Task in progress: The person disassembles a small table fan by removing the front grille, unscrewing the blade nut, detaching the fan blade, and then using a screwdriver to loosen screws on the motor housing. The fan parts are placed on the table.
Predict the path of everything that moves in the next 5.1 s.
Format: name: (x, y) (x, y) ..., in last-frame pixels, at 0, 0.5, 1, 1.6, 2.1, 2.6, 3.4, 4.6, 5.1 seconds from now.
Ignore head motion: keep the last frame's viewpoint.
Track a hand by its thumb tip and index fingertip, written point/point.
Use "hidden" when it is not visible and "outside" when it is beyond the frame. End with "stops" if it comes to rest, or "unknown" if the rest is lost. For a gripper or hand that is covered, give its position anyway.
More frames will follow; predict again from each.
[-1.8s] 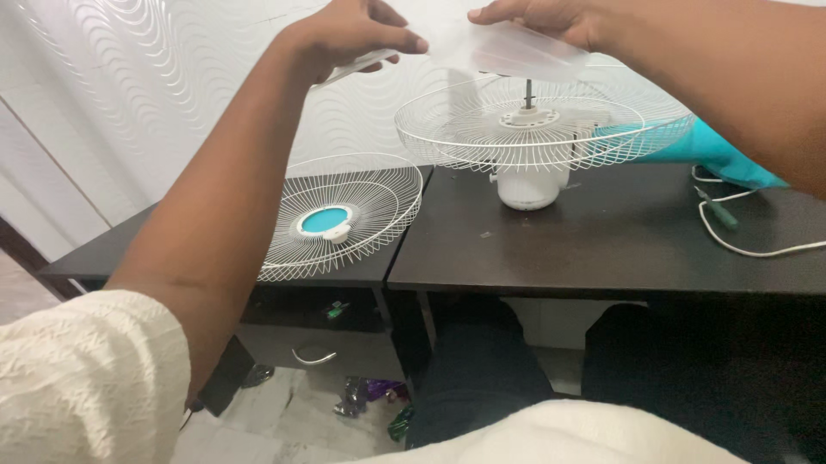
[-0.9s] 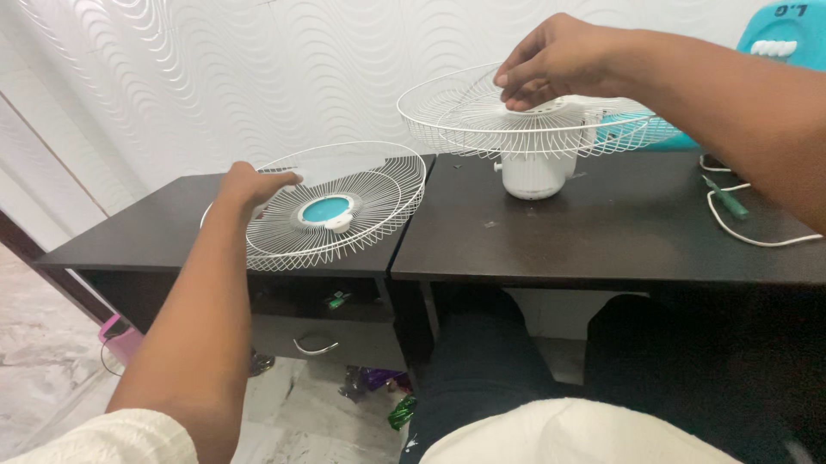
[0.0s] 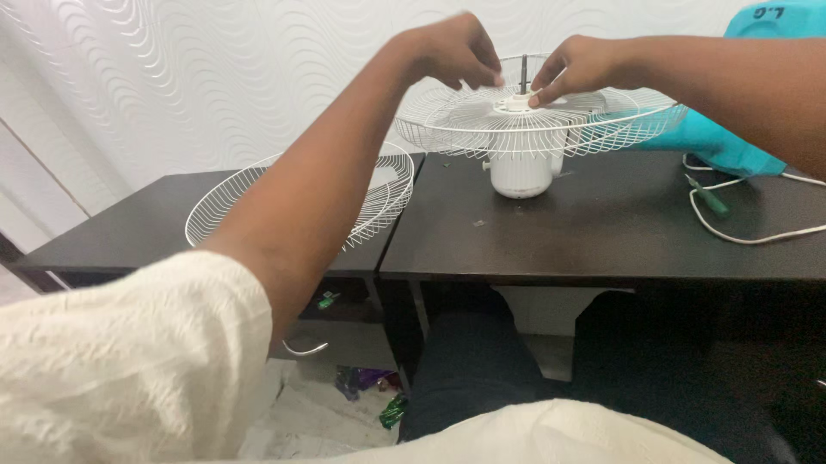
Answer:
left hand: (495, 86)/(491, 71) (512, 106)/(506, 87) (515, 109)/(510, 97) (505, 105)/(511, 91) (516, 106)/(504, 99) (505, 103)/(499, 102) (508, 109)/(495, 105) (503, 97)/(498, 100) (502, 92)/(502, 97)

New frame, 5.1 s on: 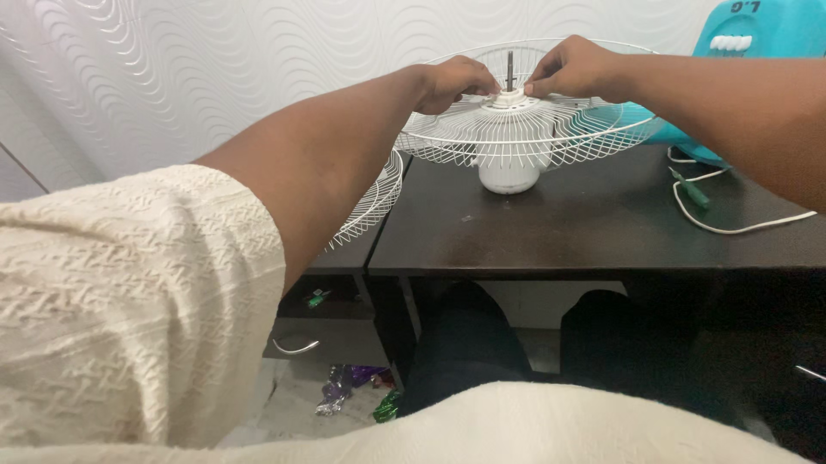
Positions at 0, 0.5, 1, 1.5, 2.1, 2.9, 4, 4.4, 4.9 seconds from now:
left hand: (494, 88)/(495, 93) (486, 98)/(503, 94) (478, 103)/(500, 88) (479, 103)/(494, 93) (478, 104)/(487, 99) (474, 105)/(487, 94) (480, 97)/(493, 87) stops

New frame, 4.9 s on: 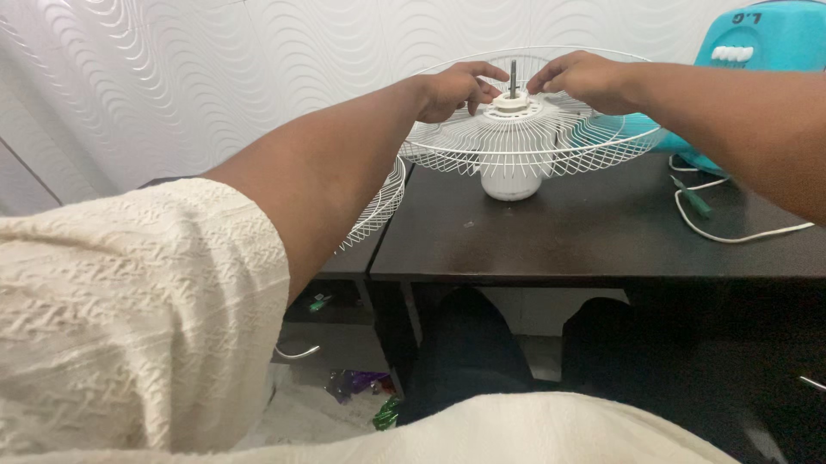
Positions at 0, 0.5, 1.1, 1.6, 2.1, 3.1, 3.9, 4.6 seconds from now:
white plastic lock nut: (511, 101) (513, 99) (510, 94) (515, 94) (508, 99) (514, 64) (501, 58) (385, 84)
left hand: (485, 103)/(501, 87) (483, 106)/(502, 89) (470, 111)/(501, 80) (498, 107)/(507, 87) (502, 116)/(498, 99) (513, 81)/(505, 68) (499, 82)/(496, 57) (397, 108)/(385, 72)
right hand: (540, 89)/(529, 90) (536, 94)/(528, 89) (539, 92)/(529, 88) (534, 108)/(527, 88) (517, 121)/(523, 87) (525, 87)/(529, 60) (511, 86)/(513, 53) (397, 111)/(399, 83)

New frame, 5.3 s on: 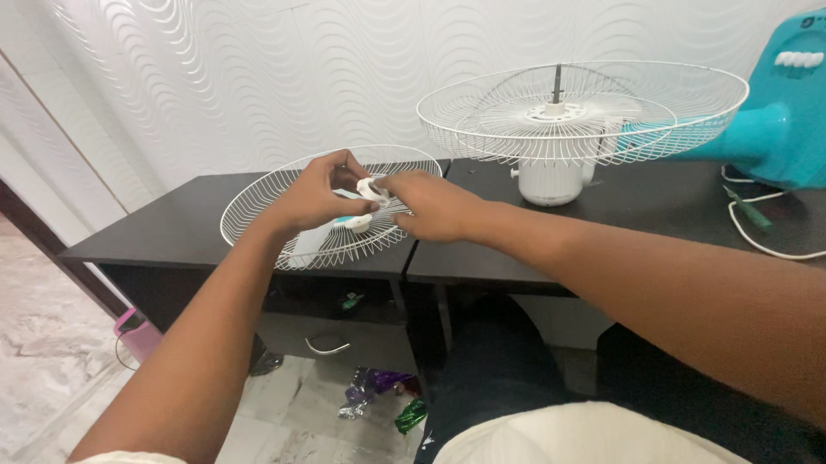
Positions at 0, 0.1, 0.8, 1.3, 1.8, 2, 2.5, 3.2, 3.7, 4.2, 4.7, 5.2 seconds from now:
translucent fan blade: (329, 226) (329, 226) (329, 226) (329, 226) (329, 226) (329, 226) (329, 226) (329, 226) (329, 226) (334, 177) (257, 165) (300, 109)
front wire grille with teal centre: (336, 215) (336, 215) (336, 215) (336, 215) (336, 215) (336, 215) (336, 215) (336, 215) (336, 215) (313, 189) (281, 161) (306, 102)
rear wire grille with white ring: (558, 116) (558, 116) (558, 116) (558, 116) (558, 116) (560, 103) (562, 89) (555, 31) (549, 18) (523, 83) (479, 156) (403, 242)
white plastic lock nut: (370, 189) (369, 192) (361, 216) (355, 217) hidden hidden hidden hidden hidden hidden (285, 152) (310, 167)
left hand: (373, 210)/(364, 183) (370, 210)/(362, 187) (368, 233)/(353, 212) (387, 121)/(375, 119) (449, 82)/(429, 71) (437, 101)/(412, 110) (435, 101)/(436, 111) (408, 62)/(421, 70) (404, 221)/(388, 194) (343, 219)/(339, 206) (281, 147)/(274, 140) (305, 115)/(308, 96)
right hand: (393, 220)/(375, 182) (396, 230)/(380, 192) (439, 204)/(414, 152) (615, 72)/(613, 30) (723, 52)/(759, 25) (712, 82)/(726, 86) (715, 66)/(702, 73) outside/(696, 9) outside (696, 21)/outside (645, 92)/(635, 64) (519, 184)/(508, 176)

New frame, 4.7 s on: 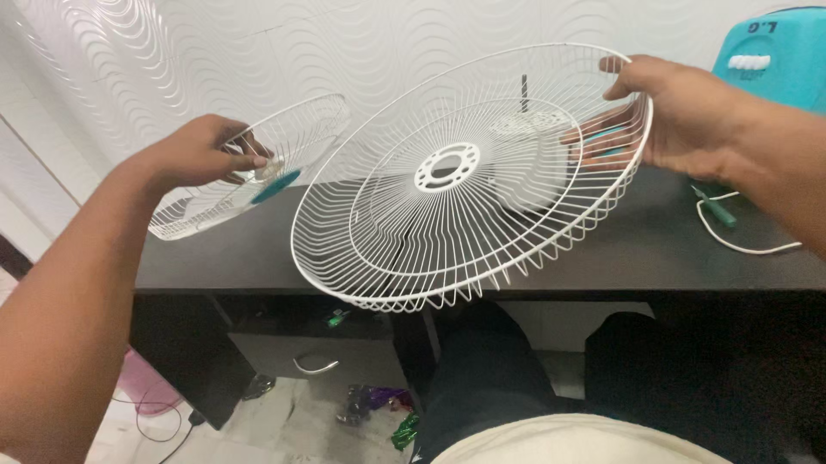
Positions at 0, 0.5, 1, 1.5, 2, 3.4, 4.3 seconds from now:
translucent fan blade: (239, 183) (278, 126) (362, 191) (343, 197) (323, 196) stops
front wire grille with teal centre: (262, 178) (282, 120) (341, 192) (342, 204) (323, 205) stops
rear wire grille with white ring: (447, 168) (374, 255) (366, 219) (331, 233) stops
white plastic lock nut: (267, 169) (293, 182) (319, 195) (344, 208) (333, 212) stops
green screwdriver: (716, 209) (716, 209) (716, 209) (716, 209) hidden (693, 180) (624, 130)
left hand: (262, 164)/(256, 157) (283, 132)/(286, 113) (350, 222)/(352, 207) (362, 243)/(356, 231) (426, 182)/(412, 161) (554, 174)/(492, 131) (551, 185)/(501, 121)
right hand: (612, 96)/(601, 70) (499, 190)/(488, 182) (443, 197)/(438, 198) (433, 214)/(433, 217) (603, 149)/(600, 149) (684, 186)/(686, 166) (617, 127)/(624, 114)

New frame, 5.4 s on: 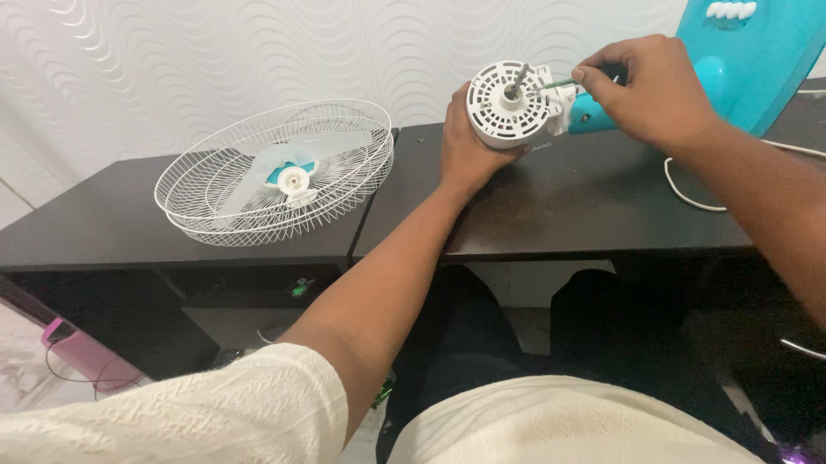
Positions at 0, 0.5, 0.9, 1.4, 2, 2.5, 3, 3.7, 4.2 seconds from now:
green screwdriver: (587, 77) (583, 82) (575, 78) (564, 69) (574, 59) (568, 63) (563, 69) (566, 46) (599, 15)
left hand: (527, 148)/(477, 79) (530, 147)/(480, 78) (529, 147)/(479, 78) (530, 148)/(479, 78) (528, 147)/(479, 77) (529, 149)/(477, 79) (527, 147)/(478, 77) (528, 146)/(478, 77) (530, 131)/(464, 75)
right hand: (578, 74)/(582, 67) (573, 74)/(588, 75) (570, 71)/(582, 64) (557, 72)/(575, 54) (565, 76)/(560, 64) (569, 81)/(557, 66) (549, 74)/(573, 57) (552, 53)/(561, 37) (587, 27)/(600, 17)

